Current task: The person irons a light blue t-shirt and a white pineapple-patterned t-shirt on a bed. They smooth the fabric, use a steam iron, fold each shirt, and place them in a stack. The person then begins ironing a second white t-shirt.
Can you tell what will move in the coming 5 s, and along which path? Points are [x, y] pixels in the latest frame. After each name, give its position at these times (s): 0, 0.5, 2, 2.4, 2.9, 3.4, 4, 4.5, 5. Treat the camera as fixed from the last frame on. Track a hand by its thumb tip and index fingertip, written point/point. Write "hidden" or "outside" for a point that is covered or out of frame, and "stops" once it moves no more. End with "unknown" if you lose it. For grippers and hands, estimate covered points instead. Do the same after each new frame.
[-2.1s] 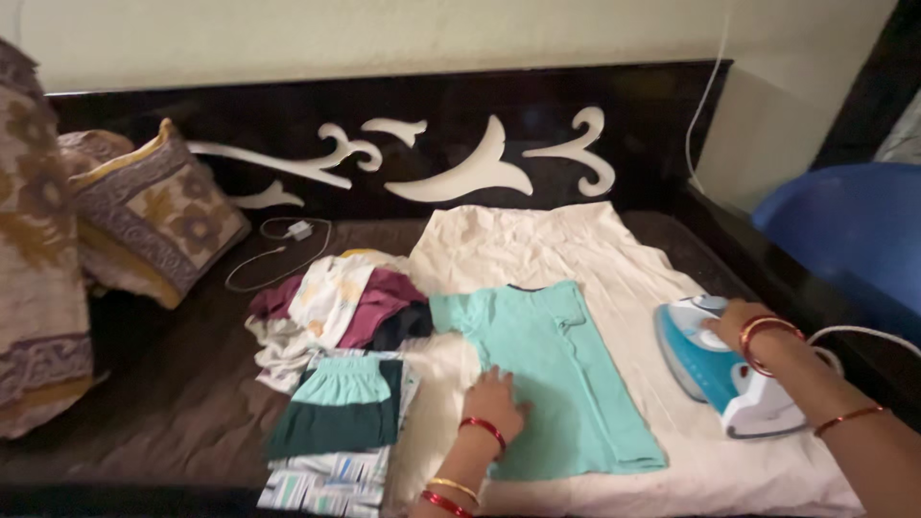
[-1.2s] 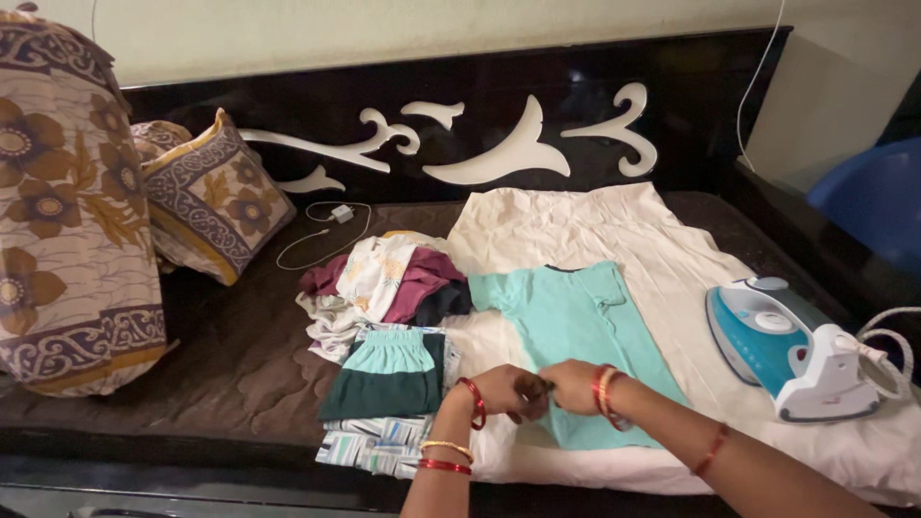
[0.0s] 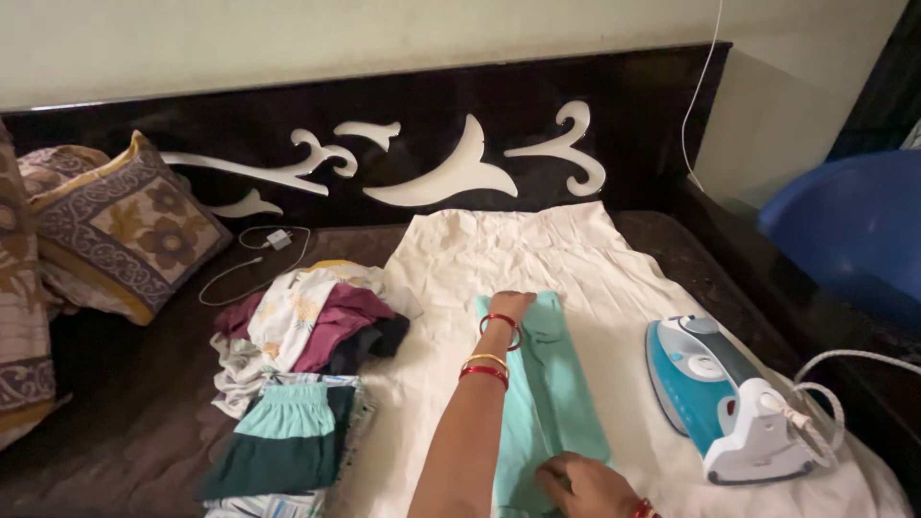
light blue t-shirt: [544, 400] [536, 406] [519, 414] [506, 387] [497, 380] [472, 412] stops
teal and white steam iron: [724, 400] [724, 400] [724, 400] [724, 400] [724, 400] [724, 400] [673, 378] [513, 340] [522, 370]
left hand: [539, 298]/[533, 300] [546, 322]/[534, 299] [542, 469]/[517, 419] [541, 473]/[516, 421] [531, 442]/[524, 419] [532, 479]/[511, 427] [525, 486]/[510, 437] [524, 484]/[510, 446] [491, 451]/[481, 447]
right hand: [548, 481]/[544, 476] [551, 489]/[547, 470] [561, 441]/[554, 434] [488, 355]/[482, 335] [460, 344]/[467, 317] [579, 324]/[589, 310] [633, 323]/[665, 333] [486, 295]/[508, 295] [490, 334]/[506, 321]

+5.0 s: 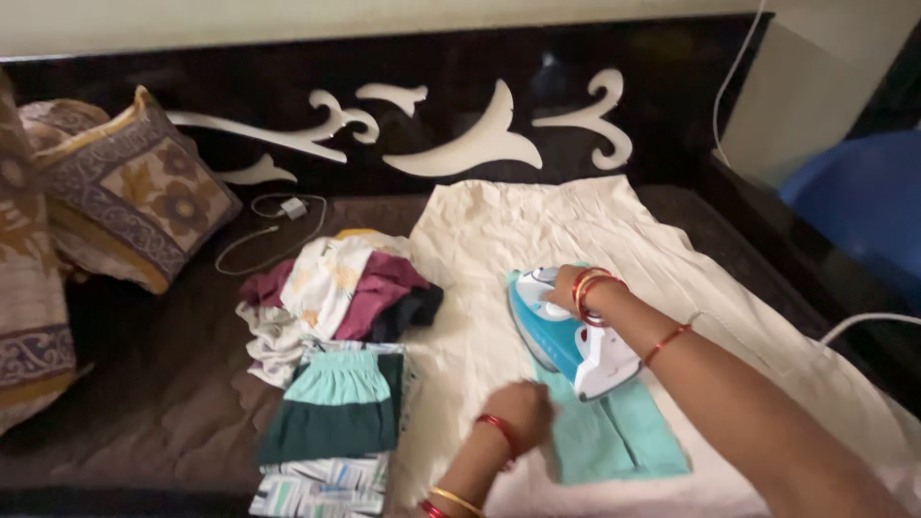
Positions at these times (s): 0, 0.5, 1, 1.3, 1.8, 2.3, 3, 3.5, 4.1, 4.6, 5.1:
light blue t-shirt: [593, 394] [593, 394] [593, 394] [593, 394] [593, 394] [593, 394] [593, 394] [576, 351] [581, 356] [576, 358] [576, 363]
teal and white steam iron: [568, 334] [617, 439] [580, 307] [572, 294] [601, 302] [658, 328] [745, 338] stops
left hand: [552, 410]/[537, 406] [480, 346]/[479, 345] [602, 428]/[572, 374] [603, 437]/[572, 381] [601, 438]/[572, 385] [595, 440]/[568, 388] [574, 415]/[549, 373] stops
right hand: [541, 298]/[552, 286] [589, 397]/[610, 378] [568, 266]/[580, 261] [568, 255]/[576, 258] [592, 264]/[605, 262] [647, 282]/[659, 283] [613, 283]/[623, 284] [577, 278]/[591, 271] [570, 278]/[591, 259] [531, 276]/[539, 269] [548, 329]/[549, 311]

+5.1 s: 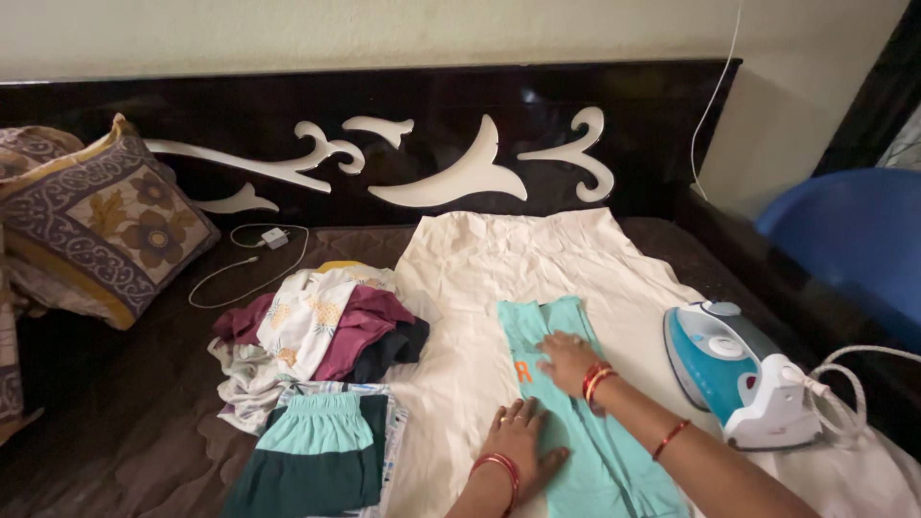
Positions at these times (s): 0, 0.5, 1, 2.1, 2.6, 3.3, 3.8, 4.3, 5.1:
light blue t-shirt: [573, 403] [573, 403] [573, 403] [573, 403] [577, 392] [585, 397] [593, 393] [615, 424] [575, 388]
left hand: [565, 454]/[542, 410] [562, 452]/[543, 407] [563, 451]/[542, 407] [572, 482]/[534, 435] [572, 480]/[582, 467] [553, 486]/[583, 467] [582, 473]/[598, 453] [587, 490]/[597, 490] [529, 352]/[529, 336]
right hand: [540, 362]/[540, 343] [522, 307]/[526, 297] [512, 330]/[526, 298] [644, 471]/[642, 455] [662, 472]/[640, 471] [705, 477]/[651, 455] [686, 447]/[668, 422] [722, 469]/[685, 456] [583, 337]/[583, 333]

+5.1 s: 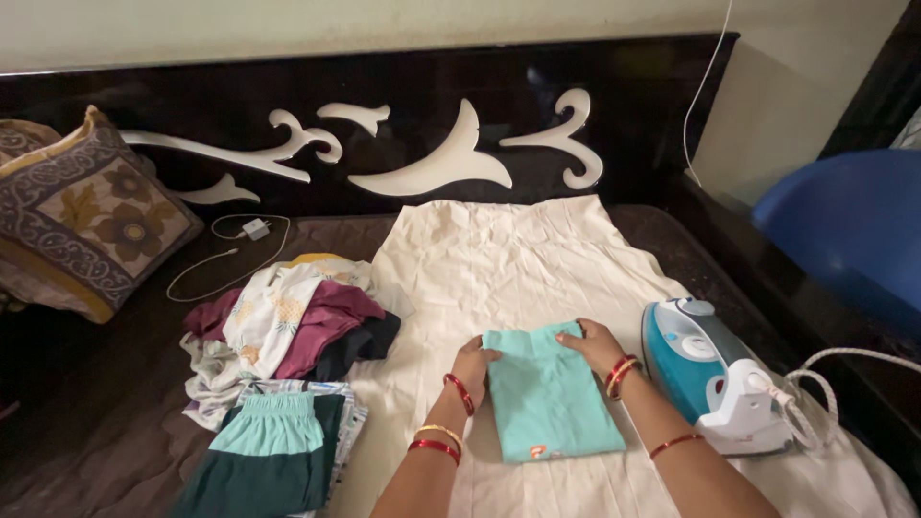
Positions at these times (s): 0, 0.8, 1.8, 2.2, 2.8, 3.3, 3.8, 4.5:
light blue t-shirt: [547, 391] [546, 398] [533, 405] stops
teal and white steam iron: [715, 377] [715, 377] [715, 377] [685, 373] [582, 395] [522, 378] [591, 465] [588, 364]
left hand: [498, 355]/[501, 338] [557, 380]/[536, 352] [568, 491]/[553, 432] [558, 497]/[548, 438] [451, 413]/[447, 388] [449, 414]/[443, 391] [456, 424]/[451, 399] [561, 468]/[547, 418]
right hand: [558, 339]/[560, 335] [560, 384]/[558, 348] [663, 357]/[667, 346] [669, 327]/[689, 325] [572, 348]/[601, 333] [524, 337]/[530, 331] [600, 431]/[594, 395] [603, 317]/[607, 316]

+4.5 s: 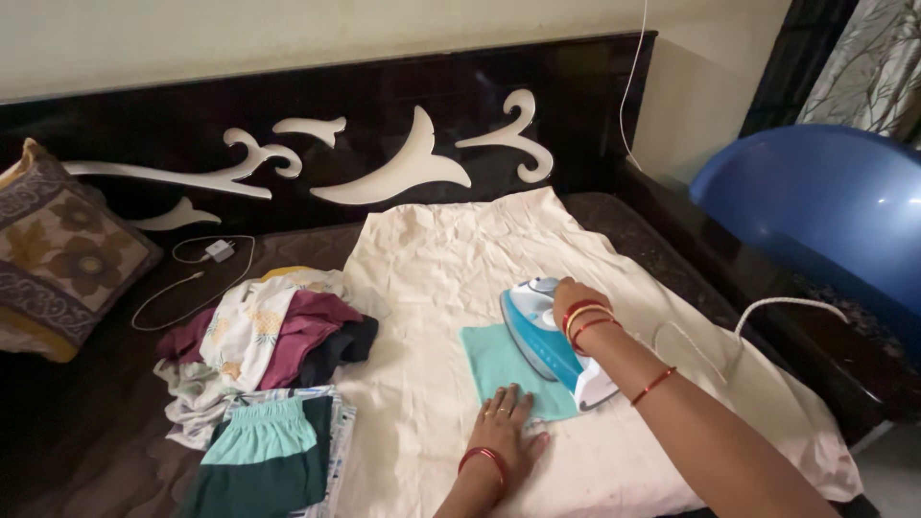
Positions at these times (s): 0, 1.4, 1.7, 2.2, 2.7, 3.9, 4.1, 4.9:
light blue t-shirt: [515, 371] [587, 302] [541, 388] [518, 398] [496, 402] stops
teal and white steam iron: [558, 341] [703, 371] [696, 376] [680, 367] [530, 374] [555, 378] [554, 359] [559, 403]
left hand: [545, 439]/[526, 396] [557, 287]/[554, 250] [490, 387]/[474, 348] [477, 415]/[464, 376] [445, 393]/[402, 357] [508, 418]/[471, 374] [508, 421]/[466, 374] [511, 438]/[461, 376]
right hand: [567, 296]/[570, 295] [707, 325]/[706, 316] [701, 327]/[704, 318] [676, 330]/[689, 317] [529, 340]/[537, 318] [561, 327]/[567, 321] [559, 312]/[562, 310] [564, 358]/[572, 342]

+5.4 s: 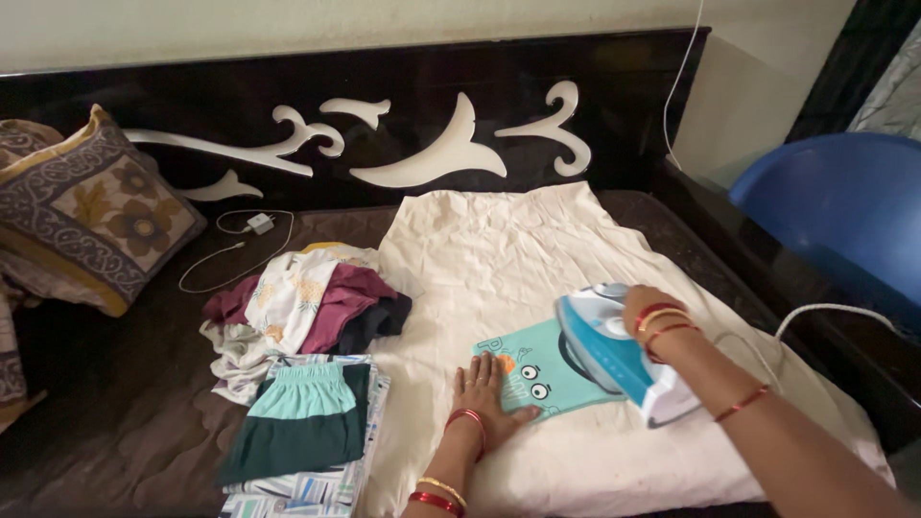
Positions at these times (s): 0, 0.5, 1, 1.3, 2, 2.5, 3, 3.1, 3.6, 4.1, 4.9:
light blue t-shirt: [544, 370] [544, 370] [549, 372] [550, 373] [356, 355] [308, 403] [308, 419] stops
teal and white steam iron: [625, 351] [728, 371] [666, 337] stops
white pineapple-patterned t-shirt: [295, 289] [295, 289] [295, 289] [295, 289] [295, 289] [295, 289] [295, 289] [295, 289] [295, 289] [310, 268] [491, 349]
left hand: [538, 415]/[491, 356] [499, 387]/[481, 358] [492, 378]/[484, 371] [503, 378]/[497, 357] [351, 411]/[290, 383] [286, 469]/[210, 468] [341, 386]/[287, 358] [356, 377]/[303, 352] [367, 323]/[329, 324] [350, 278]/[327, 265] [452, 319]/[434, 288]
right hand: [634, 312]/[638, 313] [745, 315]/[750, 310] [576, 348]/[604, 337] [563, 353]/[590, 346] [387, 313]/[397, 268] [398, 322]/[402, 300] [511, 357]/[526, 335] [517, 361]/[531, 337] [523, 357]/[535, 340] [527, 353]/[540, 336] [544, 349]/[542, 336]

